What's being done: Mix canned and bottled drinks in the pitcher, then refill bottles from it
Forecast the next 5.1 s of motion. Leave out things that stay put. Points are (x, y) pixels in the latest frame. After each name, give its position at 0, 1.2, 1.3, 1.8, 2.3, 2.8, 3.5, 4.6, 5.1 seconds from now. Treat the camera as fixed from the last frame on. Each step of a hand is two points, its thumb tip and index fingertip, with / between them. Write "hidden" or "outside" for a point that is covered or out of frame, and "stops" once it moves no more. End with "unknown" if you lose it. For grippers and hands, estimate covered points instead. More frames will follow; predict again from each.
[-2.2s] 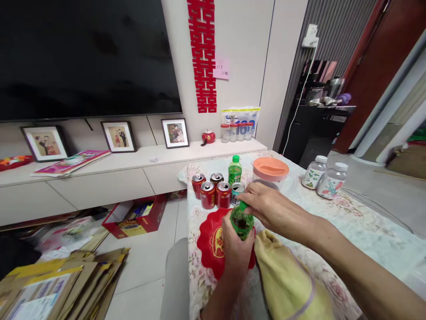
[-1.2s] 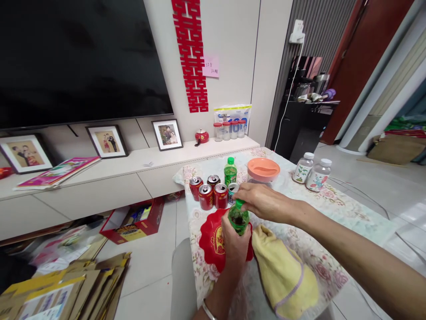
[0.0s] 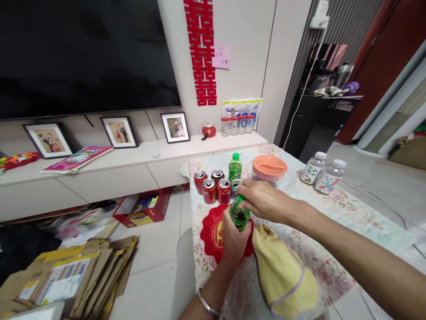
right hand: (241, 203)/(242, 201) (241, 203)/(235, 189) (246, 200)/(233, 192) (237, 204)/(245, 198) (239, 202)/(243, 198) (243, 199)/(236, 199) (239, 202)/(243, 196) (242, 195)/(233, 192) (243, 198)/(237, 201)

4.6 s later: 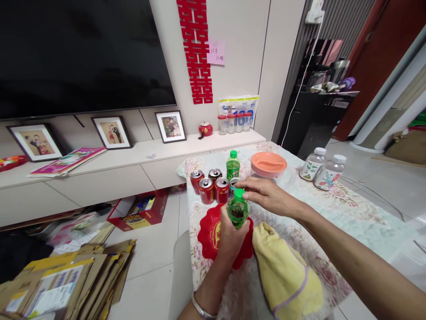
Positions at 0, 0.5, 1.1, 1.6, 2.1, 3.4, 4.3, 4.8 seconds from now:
right hand: (240, 194)/(231, 191) (241, 197)/(236, 201) (246, 195)/(234, 202) (244, 195)/(233, 199) (237, 205)/(232, 189) (241, 200)/(232, 198) unknown

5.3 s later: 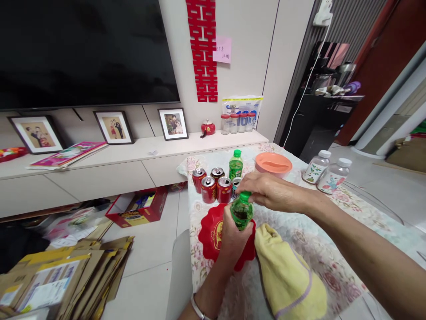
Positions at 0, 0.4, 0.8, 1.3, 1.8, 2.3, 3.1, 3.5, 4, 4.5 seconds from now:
right hand: (250, 197)/(237, 198) (245, 199)/(239, 194) (245, 200)/(244, 197) (243, 200)/(245, 199) (242, 203)/(245, 198) (241, 199)/(247, 196) (248, 198)/(233, 190) (247, 195)/(232, 179) (248, 198)/(233, 179) (247, 198)/(233, 182)

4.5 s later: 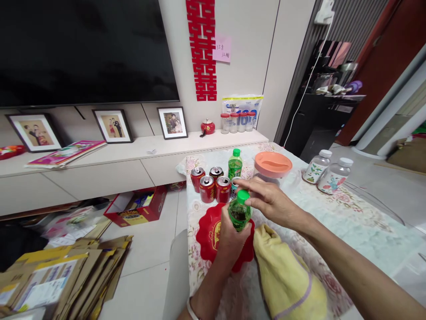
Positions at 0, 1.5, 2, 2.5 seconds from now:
green plastic bottle: (239, 213) (245, 232) (242, 226) (234, 228)
green bottle cap: (243, 196) (249, 206) (238, 192) (225, 197)
yellow towel: (288, 272) (269, 249) (263, 261) (257, 262)
left hand: (247, 222)/(235, 207) (250, 228)/(244, 217) (252, 240)/(231, 214) (244, 250)/(223, 220)
right hand: (246, 198)/(231, 182) (270, 230)/(260, 205) (268, 242)/(257, 223) (254, 267)/(272, 226)

